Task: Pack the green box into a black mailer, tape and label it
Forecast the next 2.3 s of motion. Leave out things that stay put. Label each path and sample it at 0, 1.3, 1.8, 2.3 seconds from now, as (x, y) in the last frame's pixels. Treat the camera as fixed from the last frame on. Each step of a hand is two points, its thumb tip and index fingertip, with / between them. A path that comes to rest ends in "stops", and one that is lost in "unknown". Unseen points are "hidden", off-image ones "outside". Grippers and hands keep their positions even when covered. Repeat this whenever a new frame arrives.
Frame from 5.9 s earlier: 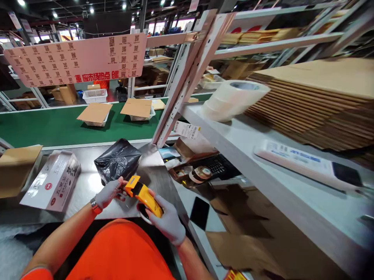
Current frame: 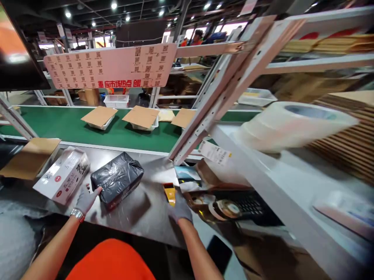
white shipping label: (214, 154) (214, 154) (213, 155) (149, 178)
right hand: (167, 203)/(167, 194) (155, 230)/(152, 218) (210, 164)/(217, 163) (155, 186)/(152, 182)

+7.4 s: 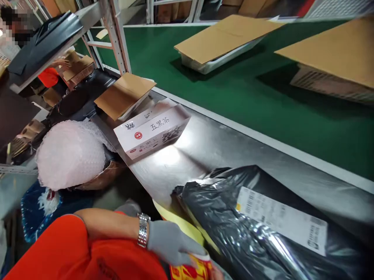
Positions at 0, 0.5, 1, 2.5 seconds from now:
red and yellow fragile sticker sheet: (188, 257) (201, 277) outside (268, 208)
left hand: (199, 272)/(201, 261) (205, 273)/(194, 266) unknown

